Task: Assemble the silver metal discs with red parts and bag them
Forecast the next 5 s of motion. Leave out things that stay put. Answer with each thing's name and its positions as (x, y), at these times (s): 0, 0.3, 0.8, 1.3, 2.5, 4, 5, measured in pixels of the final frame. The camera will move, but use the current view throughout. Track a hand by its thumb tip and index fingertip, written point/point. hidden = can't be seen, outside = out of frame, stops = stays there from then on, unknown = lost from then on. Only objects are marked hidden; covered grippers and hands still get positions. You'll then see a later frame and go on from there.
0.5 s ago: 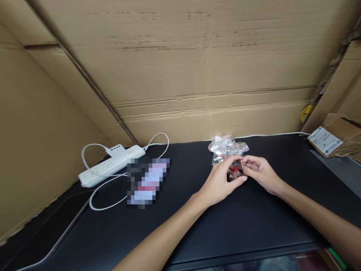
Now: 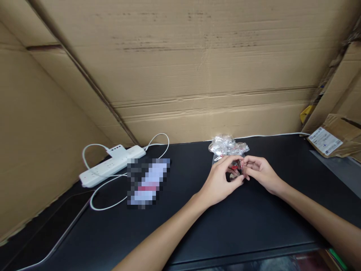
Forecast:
silver metal disc: (239, 168) (239, 168) (221, 153) (222, 152) (236, 162) (240, 164) (240, 164)
red elastic loop: (235, 169) (236, 169) (249, 158) (253, 150) (245, 161) (246, 164) (236, 169)
left hand: (242, 178)/(247, 161) (240, 178)/(245, 162) (230, 158)/(228, 145) (218, 146)/(230, 146) (237, 164)/(240, 152) (245, 171)/(244, 154) (246, 173)/(243, 155)
right hand: (240, 169)/(243, 169) (243, 169)/(244, 169) (250, 154)/(255, 161) (254, 151)/(258, 151) (244, 165)/(241, 161) (244, 166)/(241, 168) (242, 165)/(243, 162)

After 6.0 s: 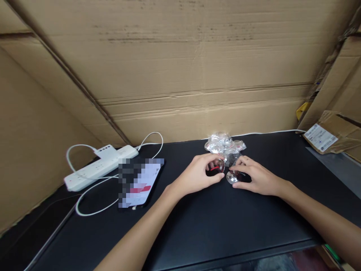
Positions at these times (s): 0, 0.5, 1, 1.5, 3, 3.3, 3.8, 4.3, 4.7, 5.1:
silver metal disc: (219, 166) (225, 179) (224, 178) (223, 179) (226, 178) (225, 177) (224, 178) (223, 176) (224, 172) (223, 162)
silver metal disc: (232, 177) (237, 182) (234, 177) (241, 186) (238, 180) (238, 178) (240, 178) stops
red elastic loop: (215, 168) (220, 179) (221, 179) (220, 177) (224, 175) (222, 176) (222, 178) (219, 173) (218, 168) (221, 163)
small clear plastic bag: (235, 159) (235, 159) (243, 160) (247, 159) stops
left hand: (224, 174)/(227, 161) (229, 187)/(227, 175) (229, 184)/(229, 175) (229, 184)/(229, 175) (231, 181)/(231, 173) (233, 181)/(230, 172) (230, 185)/(227, 174) (226, 179)/(223, 175) (222, 167)/(222, 173) (224, 162)/(223, 165)
right hand: (234, 186)/(228, 172) (238, 189)/(240, 179) (242, 199)/(229, 175) (245, 185)/(235, 171) (236, 186)/(231, 175) (234, 181)/(234, 177) (245, 179)/(238, 175) (242, 181)/(236, 180) (243, 180)/(236, 180) (244, 181)/(238, 172)

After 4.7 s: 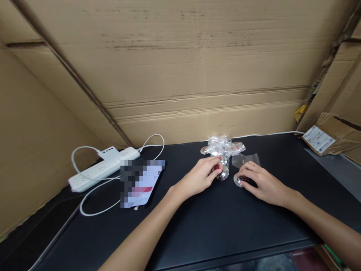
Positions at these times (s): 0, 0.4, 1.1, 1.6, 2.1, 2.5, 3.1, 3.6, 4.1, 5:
silver metal disc: (223, 173) (223, 163) (229, 171) (219, 172) (218, 172) hidden hidden hidden (214, 170) (214, 170)
red elastic loop: (218, 169) (221, 165) (228, 170) (219, 172) (218, 173) hidden hidden hidden hidden hidden
red elastic loop: hidden hidden hidden (254, 170) (254, 169) (255, 173) (238, 171) (244, 173) (244, 177) (241, 178)
left hand: (222, 168)/(222, 174) (224, 163)/(222, 166) (233, 169)/(230, 168) (220, 170)/(223, 167) (211, 164)/(220, 166) (228, 169)/(235, 168) (237, 174)/(239, 181) (240, 177)/(241, 177) (239, 182)/(238, 182) (241, 183)/(238, 180)
right hand: (242, 181)/(236, 181) (243, 182)/(238, 173) (245, 181)/(238, 172) (259, 172)/(255, 175) (258, 169)/(250, 168) (258, 172)/(260, 177) (239, 174)/(238, 172) (245, 172)/(246, 178) (245, 175)/(246, 181) (242, 177)/(242, 181)

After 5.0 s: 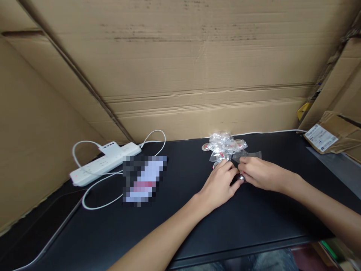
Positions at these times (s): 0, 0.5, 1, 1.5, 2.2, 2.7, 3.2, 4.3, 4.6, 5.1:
silver metal disc: (241, 178) (242, 178) (237, 178) (237, 179) (236, 179) (238, 179) hidden (231, 161) (231, 162) (227, 163)
red elastic loop: (243, 175) (246, 177) (241, 173) (240, 175) (239, 175) (240, 178) (243, 196) (230, 159) (229, 159) (235, 160)
left hand: (243, 180)/(239, 177) (244, 181)/(241, 177) (244, 181)/(238, 176) (235, 181)/(234, 178) (235, 181)/(233, 177) (237, 182)/(235, 178) (231, 174)/(234, 173) (230, 159)/(229, 161) stops
right hand: (243, 174)/(243, 177) (247, 172)/(244, 179) (242, 175)/(239, 179) (242, 176)/(240, 180) (238, 178)/(238, 179) (237, 183)/(234, 179) (248, 247)/(233, 197) (235, 154)/(231, 159) (234, 161)/(232, 159) (232, 158)/(233, 161)

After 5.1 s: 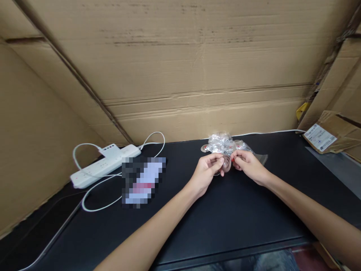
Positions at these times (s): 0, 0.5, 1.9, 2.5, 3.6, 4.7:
silver metal disc: (225, 163) (222, 155) (227, 159) (228, 160) (228, 159) (238, 153)
red elastic loop: (234, 160) (233, 154) (230, 158) (229, 161) (226, 163) (237, 155)
left hand: (228, 158)/(228, 164) (222, 155)/(218, 156) (232, 167)/(229, 166) (230, 162)/(228, 159) (228, 161)/(224, 162) (217, 171)/(216, 165)
right hand: (231, 159)/(232, 161) (235, 153)/(236, 152) (230, 160)/(228, 162) (229, 161)/(229, 158) (226, 170)/(225, 153) (236, 147)/(236, 151)

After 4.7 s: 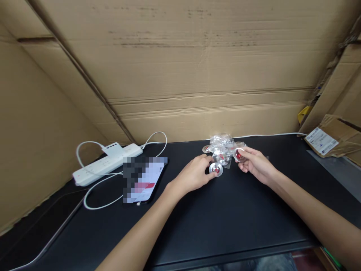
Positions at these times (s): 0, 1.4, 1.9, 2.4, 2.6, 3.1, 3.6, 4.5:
silver metal disc: (216, 169) (224, 160) (226, 163) (255, 136) (259, 135) (256, 137) (236, 156) (231, 164)
silver metal disc: (239, 155) (227, 158) (226, 163) (255, 136) (259, 135) (256, 137) (236, 156) (231, 164)
red elastic loop: (217, 170) (222, 161) (223, 163) (256, 134) (259, 133) (256, 136) (236, 154) (229, 164)
small clear plastic bag: (257, 157) (257, 157) (257, 157) (257, 157) (257, 157) (251, 160) (215, 156) (216, 154)
left hand: (218, 172)/(217, 166) (228, 159)/(233, 158) (230, 160)/(235, 163) (233, 166)/(236, 168) (253, 169)/(249, 166) (257, 169)/(254, 170) (220, 163)/(217, 169) (224, 161)/(223, 169)
right hand: (238, 148)/(238, 153) (234, 156)/(231, 147) (229, 161)/(229, 164) (261, 135)/(261, 136) (263, 135)/(264, 136) (260, 136)/(261, 138) (240, 153)/(240, 156) (232, 159)/(233, 163)

